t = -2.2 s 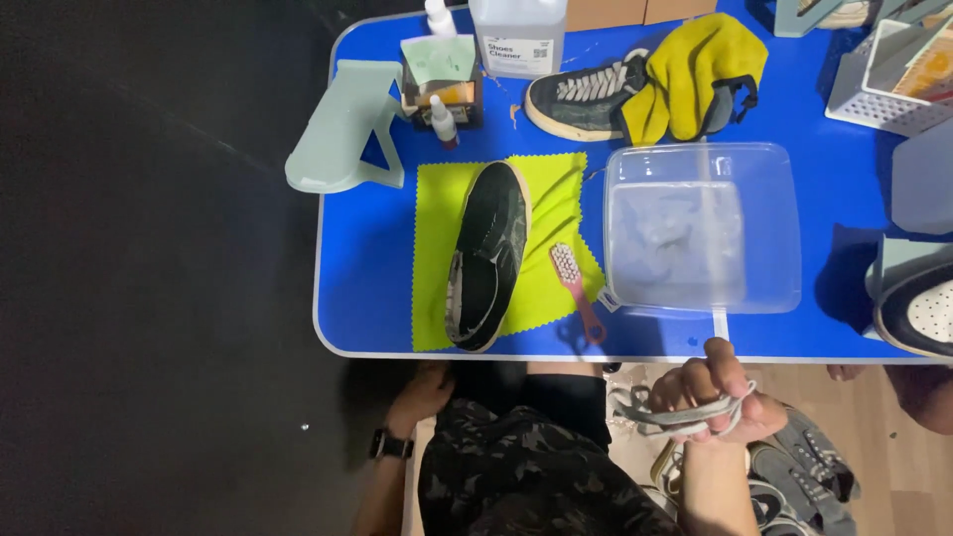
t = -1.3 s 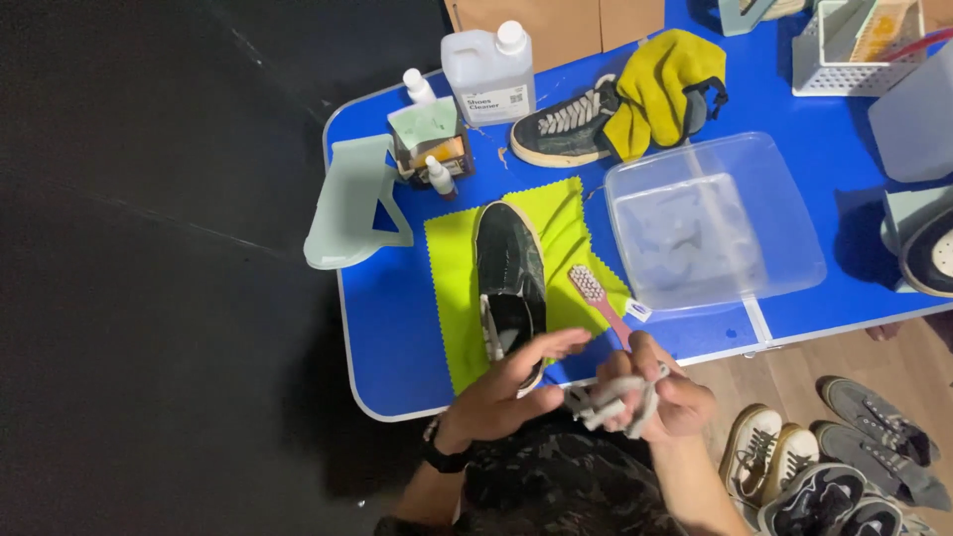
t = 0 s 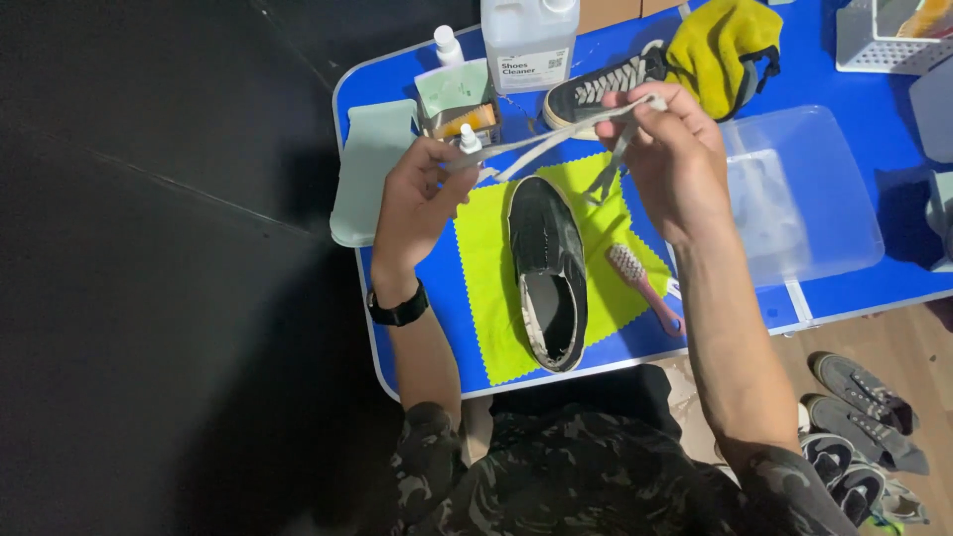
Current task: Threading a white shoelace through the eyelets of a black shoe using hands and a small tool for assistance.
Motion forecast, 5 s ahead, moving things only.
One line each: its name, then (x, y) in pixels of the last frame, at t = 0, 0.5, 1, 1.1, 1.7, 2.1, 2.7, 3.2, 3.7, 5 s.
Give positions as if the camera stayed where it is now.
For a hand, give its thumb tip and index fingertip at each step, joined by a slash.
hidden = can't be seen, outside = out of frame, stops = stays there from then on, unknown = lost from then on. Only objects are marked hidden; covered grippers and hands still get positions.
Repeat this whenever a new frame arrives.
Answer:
white shoelace: (581, 131) (568, 137) (560, 153) (565, 164) (561, 199) (583, 204) (595, 205) stops
left hand: (477, 170)/(468, 156) (456, 186)/(452, 167) (446, 164)/(436, 161) (447, 158)/(431, 156) (484, 156)/(468, 150) (532, 167)/(542, 162) (561, 198)/(554, 203) stops
right hand: (636, 112)/(630, 104) (608, 122)/(605, 118) (604, 156)/(602, 148) (599, 169)/(596, 162) (573, 207)/(591, 165) (525, 272)/(518, 265) (520, 302)/(561, 245) (476, 297)/(533, 232) (492, 305)/(525, 260) (511, 319)/(525, 281)

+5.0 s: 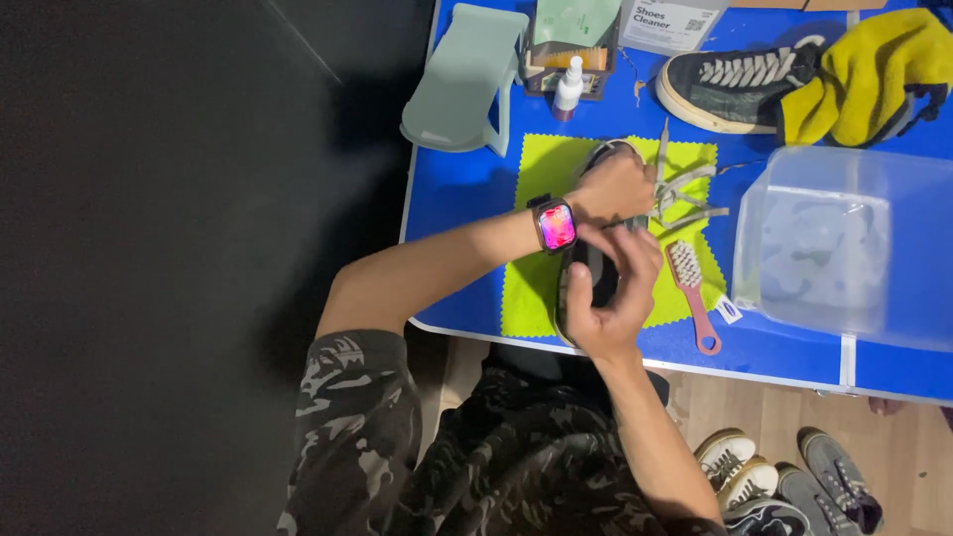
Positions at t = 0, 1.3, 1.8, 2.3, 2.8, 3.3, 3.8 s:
left hand: (640, 183)/(628, 189) (639, 182)/(627, 186) (637, 187)/(629, 188) (641, 132)/(627, 150) (619, 125)/(609, 141) (615, 123)/(604, 141) (605, 135)/(596, 152)
right hand: (566, 274)/(597, 238) (594, 265)/(610, 242) (550, 272)/(573, 234) (617, 268)/(639, 248) (653, 266)/(649, 270) (656, 238)/(659, 230) (661, 218)/(678, 193)

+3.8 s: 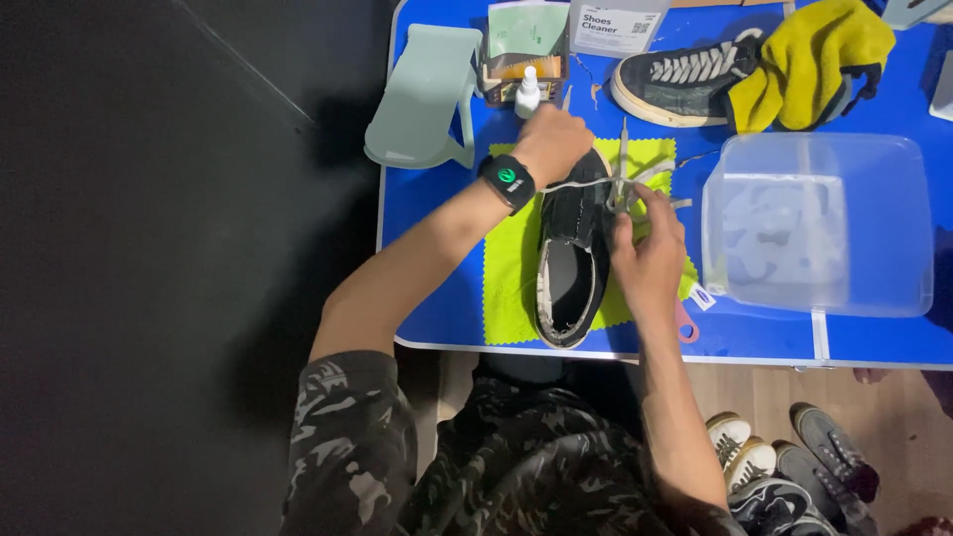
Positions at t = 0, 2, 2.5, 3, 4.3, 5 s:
white shoelace: (621, 186) (654, 89) (612, 126) (594, 63) (578, 74) (649, 111)
left hand: (566, 138)/(560, 156) (600, 95)/(611, 126) (578, 179)/(563, 176) (571, 104)/(560, 105) (589, 136)/(561, 152) (603, 149)/(575, 156)
right hand: (625, 213)/(637, 188) (778, 28)/(805, 57) unknown

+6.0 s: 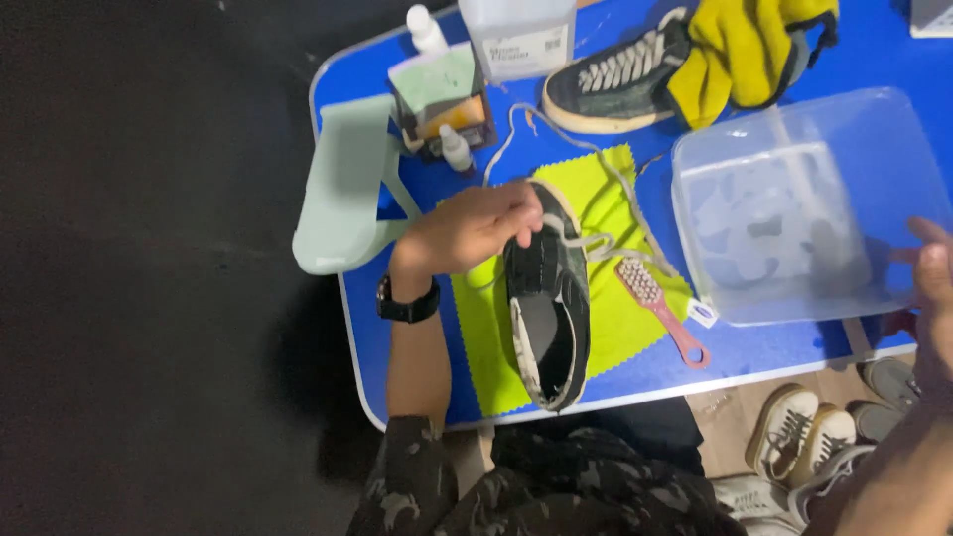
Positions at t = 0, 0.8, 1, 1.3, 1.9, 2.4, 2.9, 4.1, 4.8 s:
white shoelace: (599, 161) (580, 149) (574, 143) (549, 144) (554, 139) (559, 135) stops
left hand: (531, 209)/(532, 232) (517, 212)/(504, 234) (538, 234)/(522, 245) (532, 210)/(535, 232) (512, 176)/(514, 197) (521, 208)/(530, 199) (534, 217)/(540, 210) (529, 214)/(529, 181) (508, 198)/(518, 188)

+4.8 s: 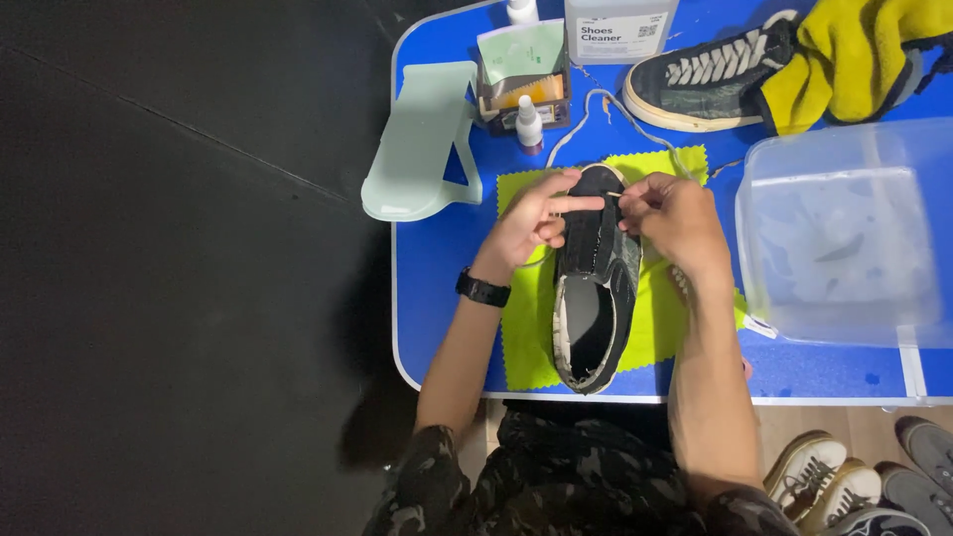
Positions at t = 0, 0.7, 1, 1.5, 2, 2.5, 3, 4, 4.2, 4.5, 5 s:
left hand: (573, 181)/(581, 175) (575, 195)/(588, 179) (578, 196)/(589, 179) (579, 201)/(589, 181) (586, 204)/(595, 194) (593, 200)/(594, 197) (586, 200)/(595, 188) (594, 197)/(592, 195) (591, 198)/(585, 193) (580, 195)/(578, 190) (588, 198)/(584, 193)
right hand: (623, 206)/(619, 208) (624, 212)/(623, 210) (620, 211)/(620, 204) (623, 207)/(624, 195) (619, 207)/(616, 196) (621, 202)/(616, 196) (620, 204)/(619, 196) (622, 194)/(623, 185) stops

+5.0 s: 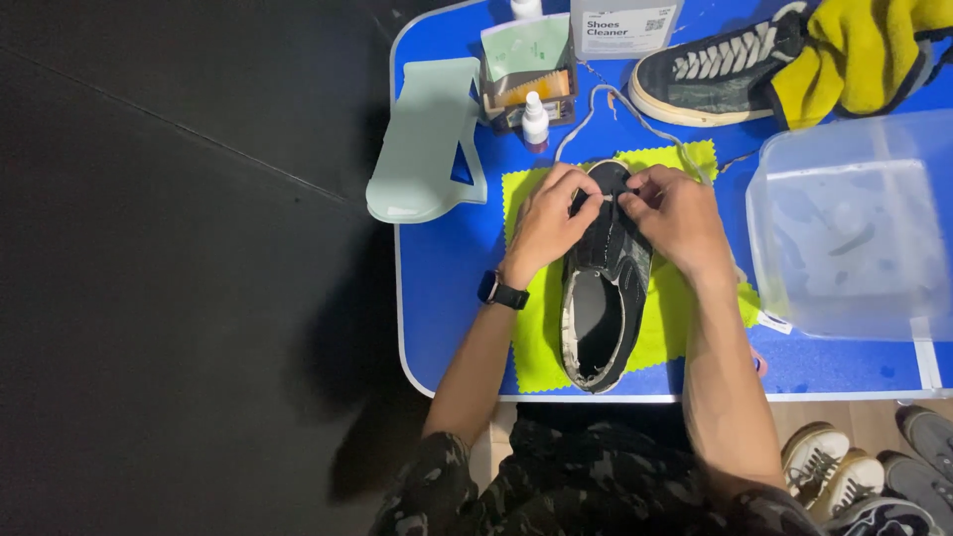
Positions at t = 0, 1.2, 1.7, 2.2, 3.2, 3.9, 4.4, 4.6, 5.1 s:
left hand: (600, 199)/(595, 193) (612, 207)/(593, 190) (588, 202)/(587, 202) (582, 196)/(584, 196) (585, 197)/(582, 202) (586, 197)/(591, 181) (589, 194)/(602, 184) (582, 186)/(589, 180) (586, 193)/(587, 180)
right hand: (627, 196)/(629, 185) (612, 188)/(618, 186) (604, 191)/(608, 180) (607, 201)/(611, 197) (609, 201)/(611, 199) (609, 200)/(613, 196) (607, 201)/(613, 195) (615, 191)/(621, 185) (632, 197)/(635, 188)

